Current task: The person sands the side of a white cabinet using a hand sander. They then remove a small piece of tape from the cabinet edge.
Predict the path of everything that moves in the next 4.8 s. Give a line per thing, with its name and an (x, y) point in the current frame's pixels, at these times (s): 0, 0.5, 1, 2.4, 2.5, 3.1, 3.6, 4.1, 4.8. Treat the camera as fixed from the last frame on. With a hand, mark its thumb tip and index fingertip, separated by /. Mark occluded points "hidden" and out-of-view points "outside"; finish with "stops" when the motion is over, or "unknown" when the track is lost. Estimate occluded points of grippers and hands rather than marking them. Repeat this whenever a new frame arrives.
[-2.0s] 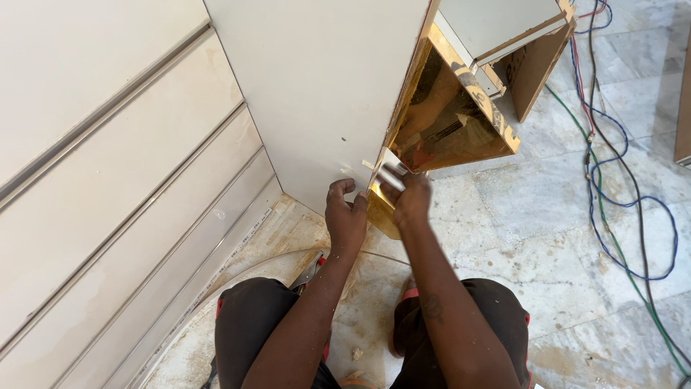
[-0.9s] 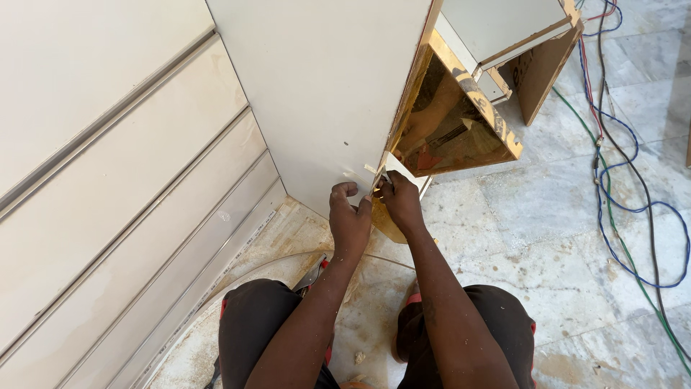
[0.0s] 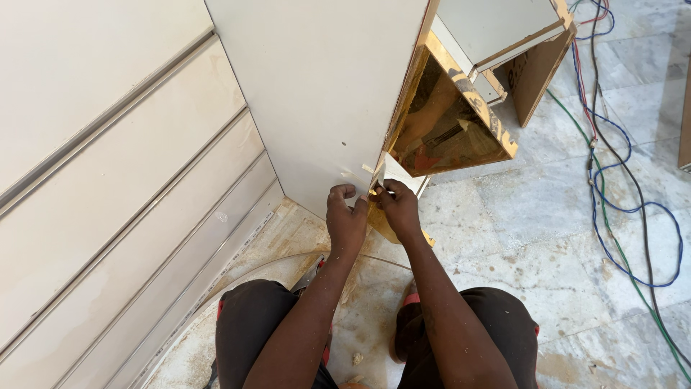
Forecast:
crumpled masking tape: (381, 180) (386, 170) (383, 176) (389, 182) (388, 180) (392, 195) (385, 184) (381, 196) (397, 185)
left hand: (363, 197)/(352, 188) (362, 195)/(350, 185) (352, 187)/(339, 172) (378, 214)/(374, 214) (379, 216)/(377, 216) (365, 189)/(355, 175) (367, 175)/(358, 170) (366, 177)/(360, 176) (404, 216)/(398, 212)
right hand: (380, 186)/(376, 184) (381, 183)/(376, 182) (379, 182)/(378, 183) (388, 194)/(379, 197) (384, 191)/(378, 199) (392, 186)/(389, 181) (394, 193)/(389, 193) (388, 206)/(381, 198) (406, 192)/(398, 186)

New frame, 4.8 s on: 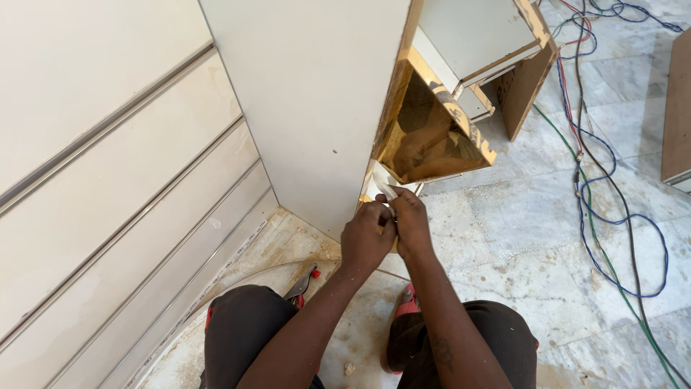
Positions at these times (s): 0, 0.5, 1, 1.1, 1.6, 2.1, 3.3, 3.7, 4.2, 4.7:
crumpled masking tape: (385, 191) (365, 194) (355, 200) (357, 204) (373, 198) (364, 192) (368, 195) (350, 188) (337, 185) (336, 186)
left hand: (392, 221)/(386, 217) (371, 199)/(361, 196) (356, 194)/(363, 183) (345, 191)/(362, 183) (367, 191)/(375, 188) (350, 182)/(366, 187) (369, 193)/(377, 185) (355, 184)/(358, 180) (346, 179)/(340, 172) (349, 184)/(343, 178)
right hand: (394, 198)/(386, 192) (373, 204)/(367, 200) (366, 209)/(364, 179) (364, 209)/(365, 178) (382, 195)/(380, 183) (369, 202)/(368, 191) (384, 191)/(380, 196) (390, 185)/(387, 193) (364, 187)/(370, 182) (360, 185)/(366, 182)

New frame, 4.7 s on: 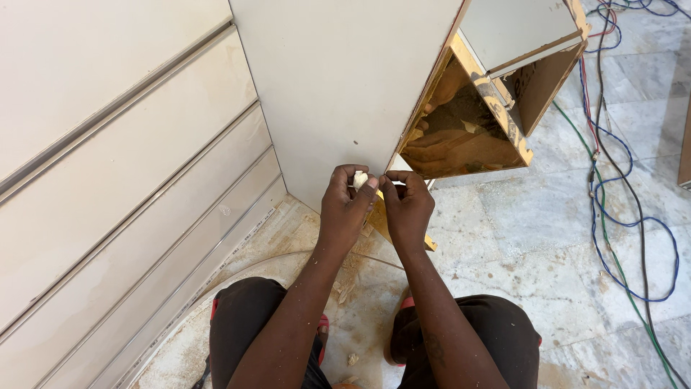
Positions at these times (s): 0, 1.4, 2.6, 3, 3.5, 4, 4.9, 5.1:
crumpled masking tape: (360, 179) (372, 182) (386, 193) (375, 199) (373, 192) (370, 184) (376, 190) (380, 196)
left hand: (374, 179)/(366, 171) (378, 187)/(376, 171) (380, 202)/(388, 180) (374, 208)/(373, 154) (373, 201)/(376, 179) (369, 191)/(366, 167) (374, 190)/(377, 179) (369, 186)/(376, 181)
right hand: (383, 179)/(389, 176) (397, 171)/(393, 170) (417, 189)/(410, 190) (409, 192)/(404, 183) (397, 202)/(381, 195) (406, 199)/(388, 189) (393, 202)/(382, 184) (388, 210)/(381, 182)

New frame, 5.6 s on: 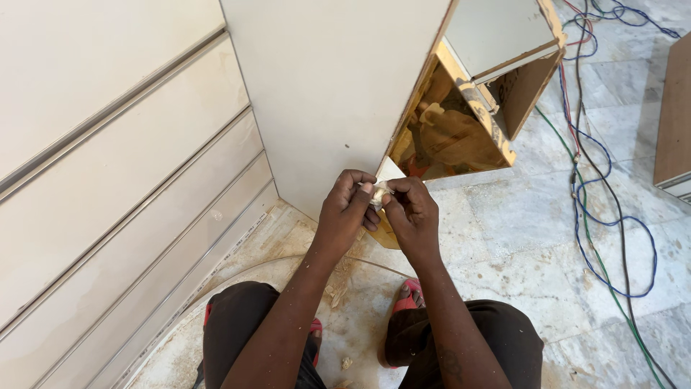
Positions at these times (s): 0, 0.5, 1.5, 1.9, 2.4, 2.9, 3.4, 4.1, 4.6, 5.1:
crumpled masking tape: (378, 194) (384, 188) (311, 218) hidden hidden hidden hidden hidden hidden hidden
left hand: (370, 185)/(376, 184) (382, 188)/(375, 192) (305, 201)/(314, 200) (306, 258)/(302, 250) (377, 246)/(372, 229) outside outside outside (327, 287)/(321, 282) (299, 284)/(295, 278)
right hand: (388, 196)/(388, 186) (387, 200)/(387, 185) (318, 203)/(318, 195) (305, 218)/(304, 215) (328, 217)/(331, 212) outside outside outside (327, 338)/(330, 326) (302, 325)/(305, 312)

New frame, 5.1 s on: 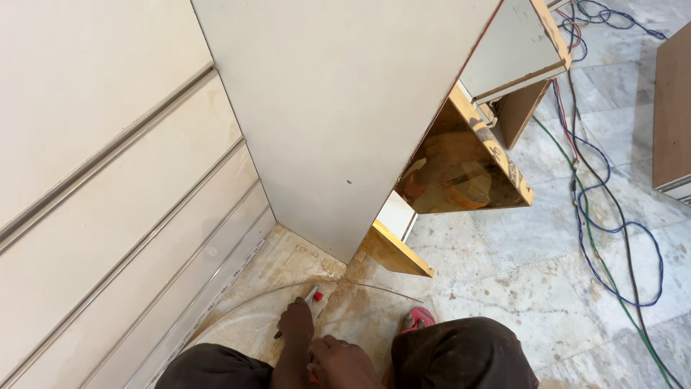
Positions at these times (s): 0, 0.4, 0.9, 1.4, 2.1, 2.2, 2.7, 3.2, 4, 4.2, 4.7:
red and black hand plane: (308, 301) (336, 370) (445, 303) (539, 289) (487, 105) (475, 110) (472, 115) (481, 99) (460, 106) outside hidden
left hand: (305, 314)/(300, 307) (363, 345)/(361, 328) (488, 362)/(454, 281) (494, 292)/(449, 170) (504, 217)/(438, 63) (494, 222)/(430, 72) (483, 216)/(444, 60) (494, 200)/(460, 14) (491, 248)/(438, 86) (561, 174)/outside unknown
right hand: (313, 369)/(315, 354) (348, 334)/(353, 316) (430, 340)/(485, 306) (498, 312)/(609, 277) (430, 154)/(519, 109) (426, 154)/(509, 114) (408, 158)/(488, 115) (422, 136)/(484, 74) (431, 124)/(485, 83) outside unknown

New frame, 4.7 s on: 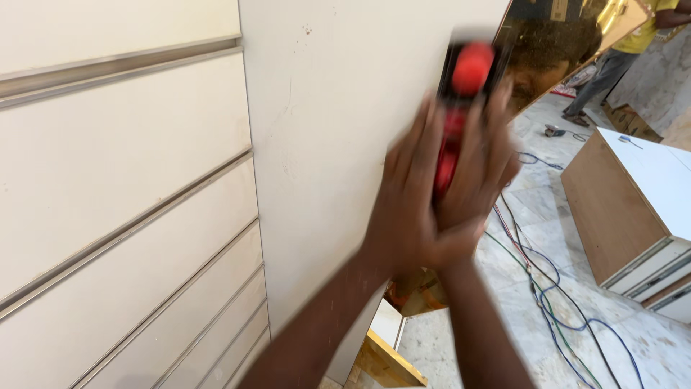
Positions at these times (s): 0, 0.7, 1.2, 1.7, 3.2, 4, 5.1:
red and black hand plane: (462, 110) (472, 85) (418, 223) (486, 54) (459, 144) (438, 212) (411, 252)
left hand: (474, 226)/(420, 132) (487, 210)/(426, 104) (448, 292)/(398, 212) (509, 175)/(448, 61) (487, 238)/(431, 136) (470, 287)/(421, 200) (437, 316)/(393, 247)
right hand: (429, 155)/(471, 128) (432, 131)/(481, 98) (408, 236)/(434, 215) (448, 101)/(503, 62) (440, 171)/(481, 138) (430, 215)/(457, 195) (406, 261)/(429, 239)

